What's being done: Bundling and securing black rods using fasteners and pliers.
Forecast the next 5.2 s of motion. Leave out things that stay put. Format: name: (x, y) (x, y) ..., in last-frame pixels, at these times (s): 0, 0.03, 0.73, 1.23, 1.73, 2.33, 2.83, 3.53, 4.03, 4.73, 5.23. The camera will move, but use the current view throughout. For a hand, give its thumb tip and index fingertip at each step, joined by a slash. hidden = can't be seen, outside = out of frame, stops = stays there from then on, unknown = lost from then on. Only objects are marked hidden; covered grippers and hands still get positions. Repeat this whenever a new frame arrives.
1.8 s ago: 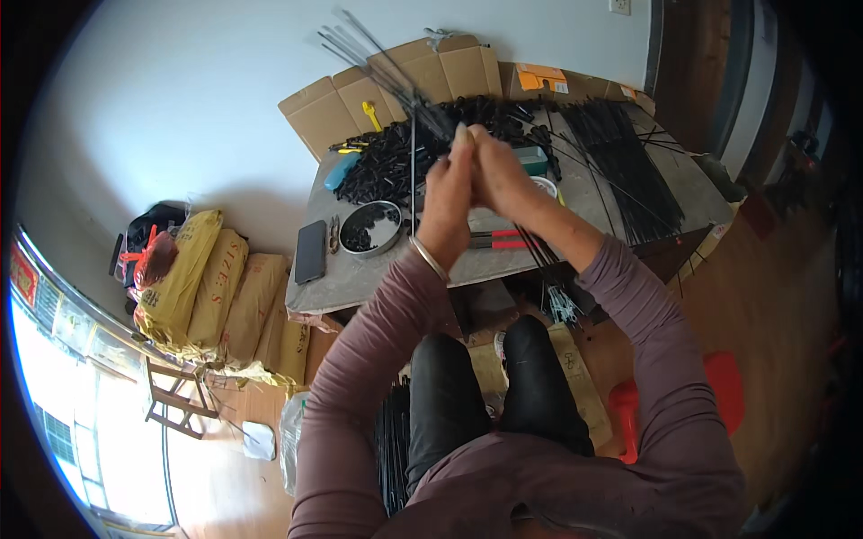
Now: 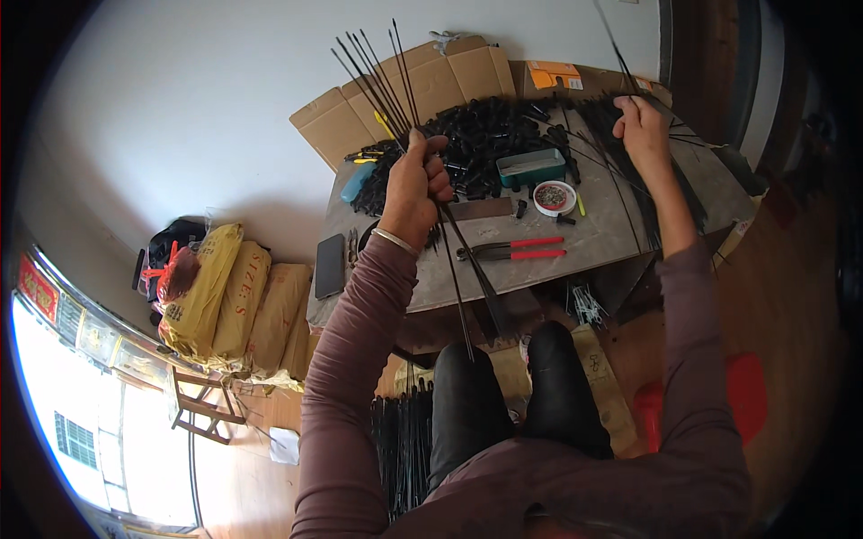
bundle of black rods: (429, 182) (432, 181) (431, 192) (433, 219) (466, 253) (461, 244) (461, 250) (459, 245) (457, 253) stops
red-handled pliers: (512, 249) (512, 249) (506, 248) (578, 236) stops
thin metal wire: hidden hidden hidden hidden hidden hidden hidden (500, 124) (465, 200) stops
left hand: (424, 136)/(448, 142) (425, 136)/(450, 142) (435, 171)/(451, 162) (447, 226)/(473, 219) (484, 283)/(497, 279) (445, 273)/(436, 258) (450, 222)/(461, 214) (458, 222)/(466, 208) (456, 220)/(463, 207) (461, 223)/(469, 208) (463, 223)/(473, 209)
right hand: (624, 102)/(617, 107) (625, 100)/(620, 107) (513, 255)/(510, 238) (472, 235)/(457, 200) (483, 186)/(464, 163) (447, 214)/(431, 220) (503, 179)/(501, 175) (509, 137)/(513, 138) (494, 204)/(474, 196) (491, 203)/(471, 195) (485, 201)/(474, 197)

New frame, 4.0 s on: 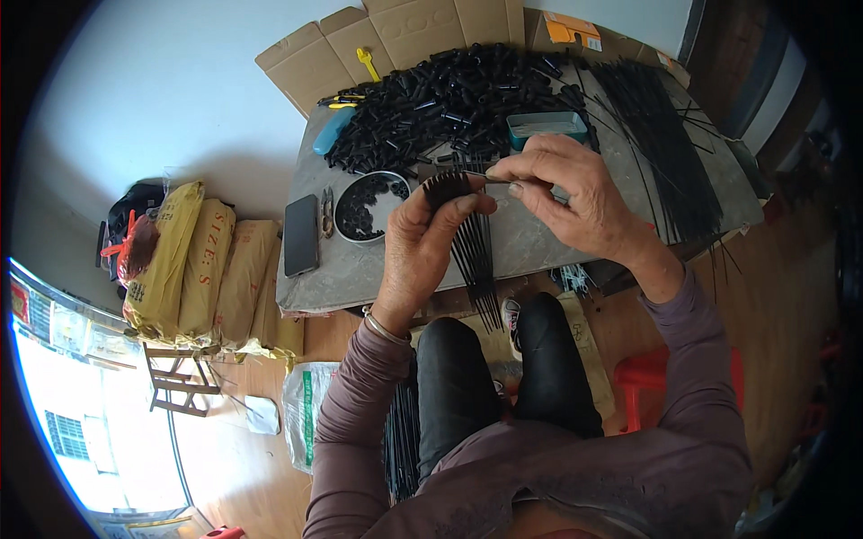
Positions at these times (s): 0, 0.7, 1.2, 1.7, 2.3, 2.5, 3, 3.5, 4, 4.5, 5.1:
bundle of black rods: (469, 245) (473, 249) (474, 250) (481, 248) (464, 250) (463, 251) (472, 247) (485, 249) (502, 240) (474, 230) (472, 222)
thin metal wire: (485, 177) (487, 181) (487, 180) (491, 182) (459, 179) (454, 184) (454, 175) (480, 169) (536, 170) (490, 274) (472, 325)
thin metal wire: hidden hidden hidden hidden hidden hidden hidden hidden hidden (538, 113) (478, 162)
left hand: (470, 201)/(479, 182) (478, 205)/(487, 185) (481, 207)/(493, 187) (498, 221)/(509, 199) (476, 229)/(472, 180) (479, 231)/(479, 193) (504, 282)/(499, 232) (511, 279)/(490, 209) (509, 283)/(495, 214) (500, 299)/(492, 227) (490, 281)/(490, 231)
right hand: (523, 185)/(501, 173) (522, 184)/(500, 174) (517, 182)/(505, 177) (512, 184)/(505, 173) (463, 194)/(477, 168) (459, 199)/(475, 174) (434, 183)/(431, 175) (459, 167)/(462, 162) (548, 114)/(551, 114) (546, 115)/(551, 113) (491, 159)/(487, 161)

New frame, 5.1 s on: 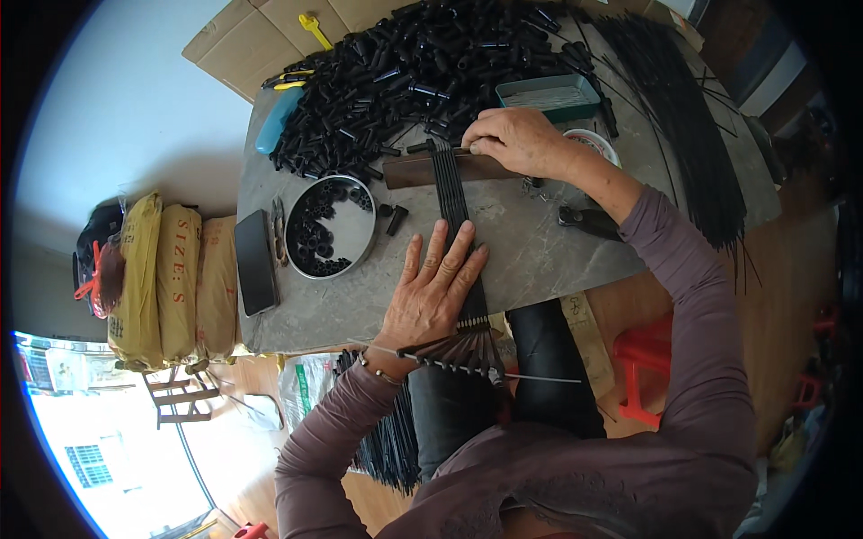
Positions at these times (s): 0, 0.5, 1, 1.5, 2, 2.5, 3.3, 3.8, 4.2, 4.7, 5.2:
thin metal wire: (465, 369) (477, 369) (491, 368) (507, 353) (519, 332) (531, 310) (505, 332) hidden hidden hidden hidden
thin metal wire: hidden hidden hidden hidden hidden hidden hidden (527, 84) (471, 147) stops
left hand: (484, 310)/(483, 247) (458, 298)/(483, 247) (460, 304)/(483, 245) (475, 327)/(484, 245) unknown
right hand: (479, 144)/(473, 145) (479, 145)/(474, 147) (479, 143)/(475, 142) (468, 139)/(469, 135) (466, 134)/(474, 134) (458, 139)/(453, 132) (543, 91)/(542, 86) (545, 83)/(541, 77) (488, 137)/(483, 137) stops

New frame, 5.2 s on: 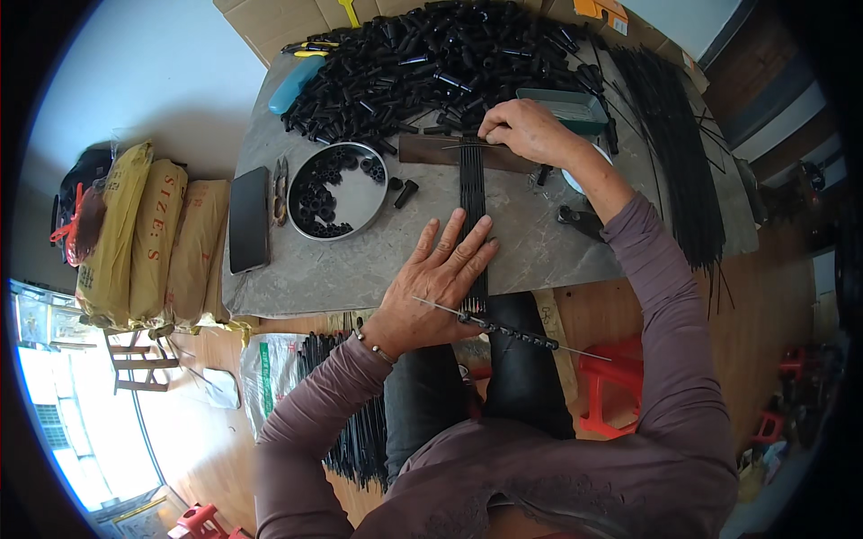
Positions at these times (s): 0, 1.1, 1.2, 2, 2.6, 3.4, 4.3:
bundle of black rods: hidden hidden hidden (474, 223) (455, 265) (401, 376) (457, 402)
right hand: (493, 133)/(487, 132) (480, 129)/(488, 126) (480, 126)/(486, 123) (482, 131)/(481, 123) (487, 130)/(479, 119) (472, 398)/(444, 390) (476, 430)/(455, 400)

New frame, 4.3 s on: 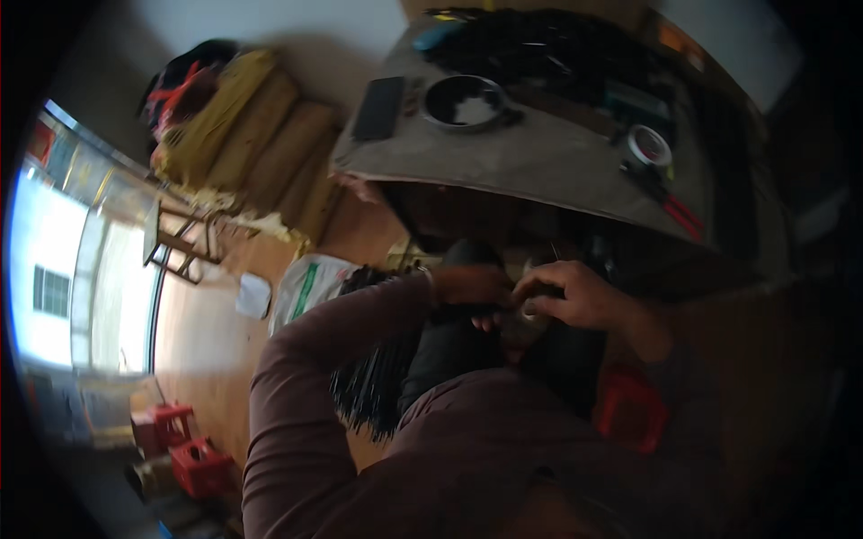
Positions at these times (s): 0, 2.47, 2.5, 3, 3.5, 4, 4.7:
bundle of black rods: (512, 303) (558, 322) (558, 322) (557, 316) (557, 322) (559, 304) (563, 295)
left hand: (514, 303)/(514, 311) (577, 263)/(590, 254) (577, 262)/(590, 254) (568, 258)/(584, 250) (569, 271)/(585, 259) (566, 99)/(575, 89) (573, 88)/(568, 74)
right hand: (529, 317)/(516, 289) (601, 259)/(605, 259) (601, 260)/(604, 260) (604, 261)/(606, 268) (541, 313)/(540, 273) (554, 282)/(536, 279) (554, 274)/(541, 270)

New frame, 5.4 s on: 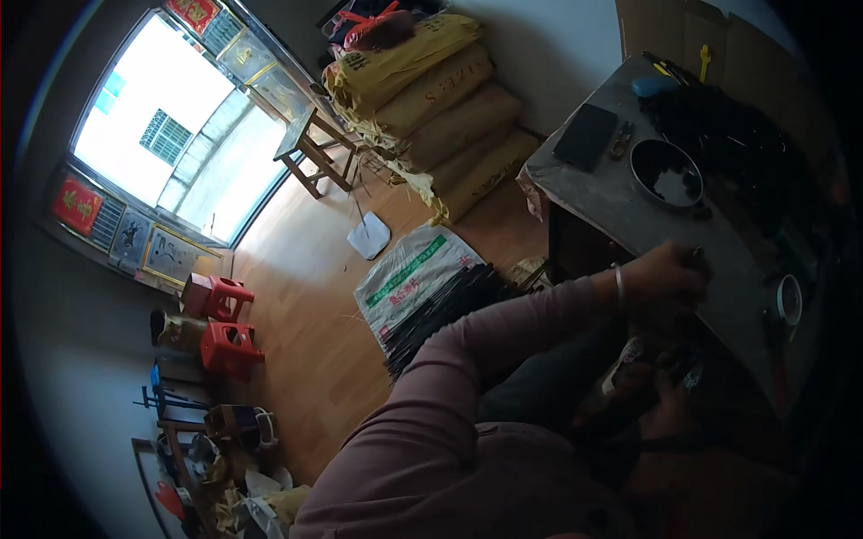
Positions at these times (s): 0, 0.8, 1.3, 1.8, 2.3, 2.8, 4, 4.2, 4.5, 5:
bundle of black rods: (645, 371) (632, 404) (637, 418) stops
thin metal wire: hidden (677, 344) (694, 366) (692, 363) stops
black plastic sleeve fastener: (697, 256) (646, 292) (669, 316) (666, 307) stops
left hand: (698, 292)/(701, 281) (667, 320)/(670, 317) (680, 334)/(682, 333) (681, 326)/(684, 324) stops

